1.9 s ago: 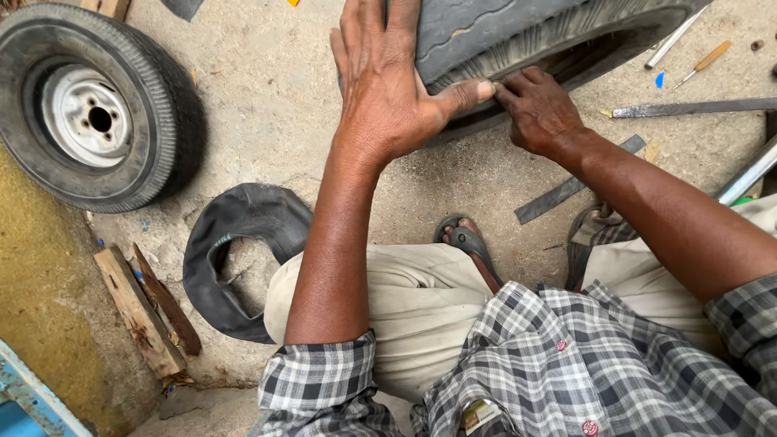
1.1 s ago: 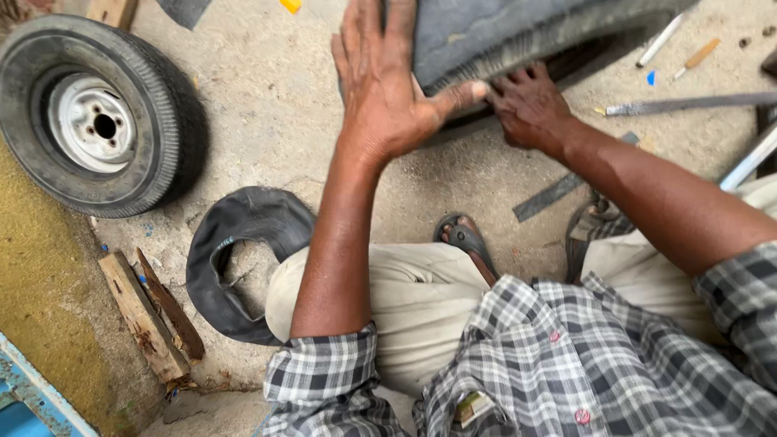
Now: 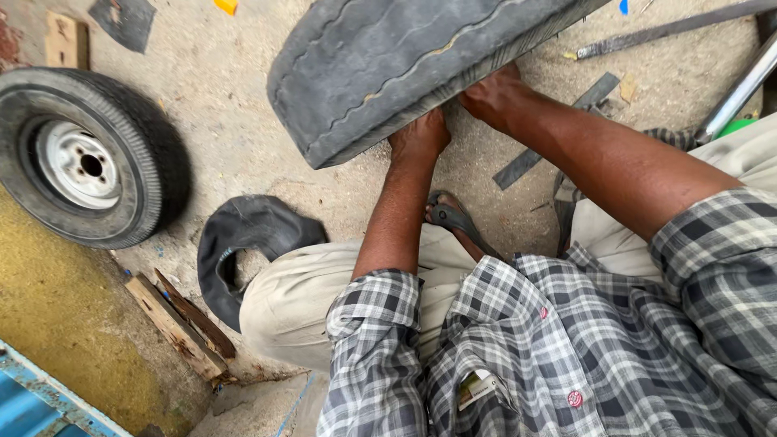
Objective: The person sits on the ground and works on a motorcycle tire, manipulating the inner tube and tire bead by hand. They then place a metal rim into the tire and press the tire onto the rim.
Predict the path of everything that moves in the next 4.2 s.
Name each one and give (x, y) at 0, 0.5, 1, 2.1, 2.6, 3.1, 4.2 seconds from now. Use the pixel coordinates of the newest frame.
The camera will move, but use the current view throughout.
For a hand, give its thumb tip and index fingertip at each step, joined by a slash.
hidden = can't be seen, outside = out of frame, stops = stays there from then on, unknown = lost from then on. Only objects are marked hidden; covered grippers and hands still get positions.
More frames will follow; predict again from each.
worn black rubber tire: (431, 55) (426, 58) (451, 42) (446, 67) (444, 45) (428, 27) (471, 29)
left hand: (436, 118)/(427, 95) (446, 119)/(427, 86) (432, 120)/(429, 81) (436, 122)/(426, 80) (455, 119)/(432, 71) (447, 109)/(428, 63) (411, 124)/(321, 14)
right hand: (460, 88)/(462, 76) (469, 89)/(470, 81) (498, 89)/(498, 81) (449, 107)/(441, 87) (454, 83)/(449, 53) (452, 81)/(444, 62) (453, 134)/(419, 104)

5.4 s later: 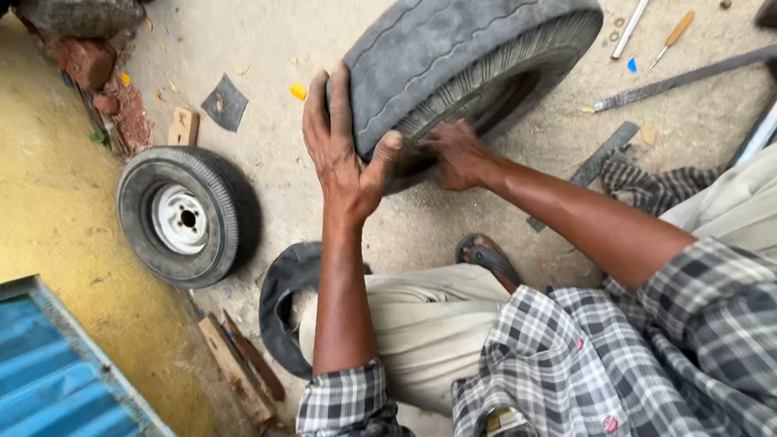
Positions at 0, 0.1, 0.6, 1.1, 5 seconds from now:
worn black rubber tire: (467, 79) (461, 68) (461, 58) (441, 70) (468, 96)
left hand: (404, 123)/(338, 59) (398, 119)/(333, 58) (369, 110)/(313, 50) (381, 102)/(321, 48) unknown
right hand: (436, 176)/(412, 131) (453, 169)/(425, 122) (406, 171)/(398, 111) (466, 132)/(443, 97) (522, 133)/(528, 114)

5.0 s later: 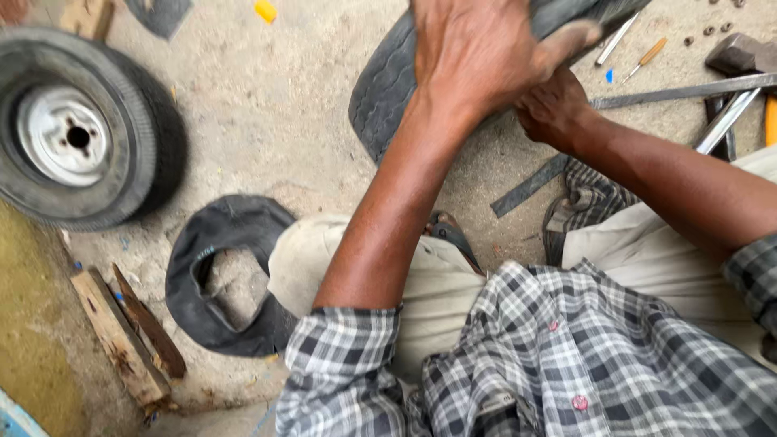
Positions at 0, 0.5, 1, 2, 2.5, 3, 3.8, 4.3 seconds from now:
worn black rubber tire: (474, 61) (479, 59) (481, 84) outside (455, 63) (442, 61) (438, 46) (444, 34)
right hand: (519, 106)/(525, 91) (525, 109)/(523, 88) (538, 126)/(565, 28) outside (538, 7)/(550, 9) (476, 38)/outside (466, 28)/outside unknown

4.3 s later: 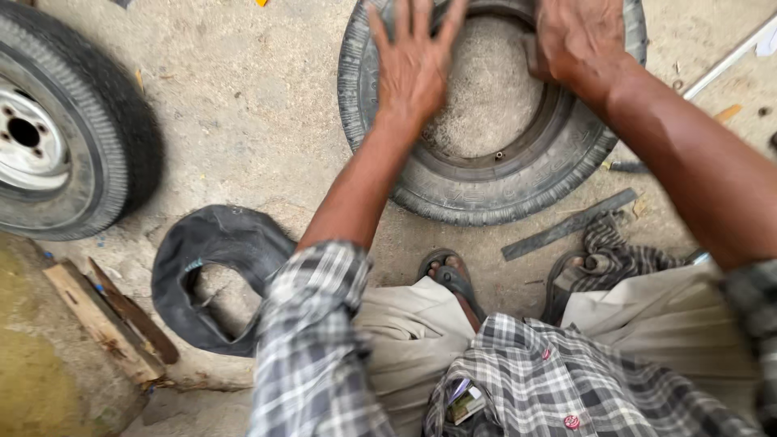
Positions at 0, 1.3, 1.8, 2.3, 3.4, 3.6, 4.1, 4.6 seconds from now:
beige metal rim ring with bolt holes: hidden outside outside outside (756, 13) (750, 30) (697, 6) (691, 39)
left hand: (421, 62)/outside (454, 232)/(463, 152) (449, 235)/(468, 160) (479, 235)/(469, 155) (495, 137)/(472, 82) (489, 127)/(470, 78) (412, 106)/(416, 76) (425, 102)/(421, 122)

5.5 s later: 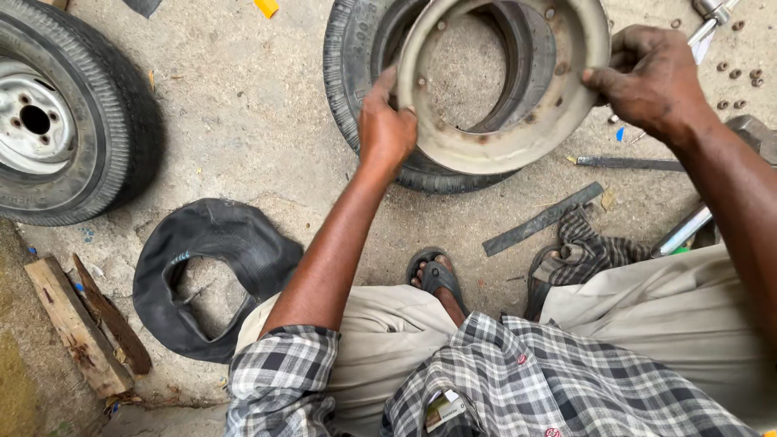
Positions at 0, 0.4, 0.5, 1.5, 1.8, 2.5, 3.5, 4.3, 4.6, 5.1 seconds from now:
worn black rubber tire: (455, 67) (455, 67) (455, 67) (455, 67) (455, 67) (455, 67) (455, 67) (449, 37) (450, 36) (454, 51)
beige metal rim ring with bolt holes: (503, 70) (461, 37) (457, 34) (448, 49) (447, 58) (455, 57) (452, 55) (453, 48) (453, 52) (453, 63)
right hand: (591, 65)/(594, 58) (535, 51)/(533, 38) (522, 62)/(522, 48) (508, 91)/(523, 87) (458, 110)/(450, 113) (459, 126)/(463, 123) (464, 122)/(459, 121) outside outside outside

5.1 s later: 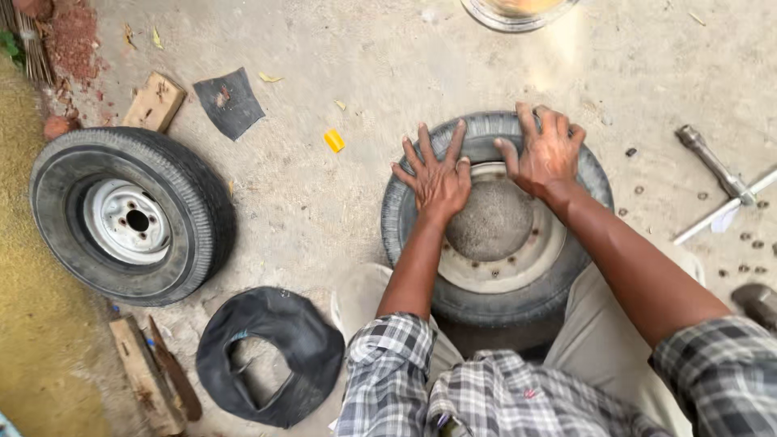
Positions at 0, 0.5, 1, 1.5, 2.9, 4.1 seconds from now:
worn black rubber tire: (498, 218) (502, 198) (510, 242) (498, 187) (499, 199) (506, 208)
beige metal rim ring with bolt holes: (495, 225) (498, 208) (508, 248) (494, 193) (498, 203) (504, 215)
left hand: (465, 146)/(459, 108) (465, 137)/(441, 111) (474, 150)/(450, 126) (480, 226)/(476, 221) (485, 252)/(487, 249) (493, 253)/(478, 242)
right hand: (496, 128)/(520, 83) (482, 137)/(506, 96) (506, 177)/(512, 140) (520, 231)/(521, 220) (503, 266)/(503, 256) (522, 249)/(544, 245)

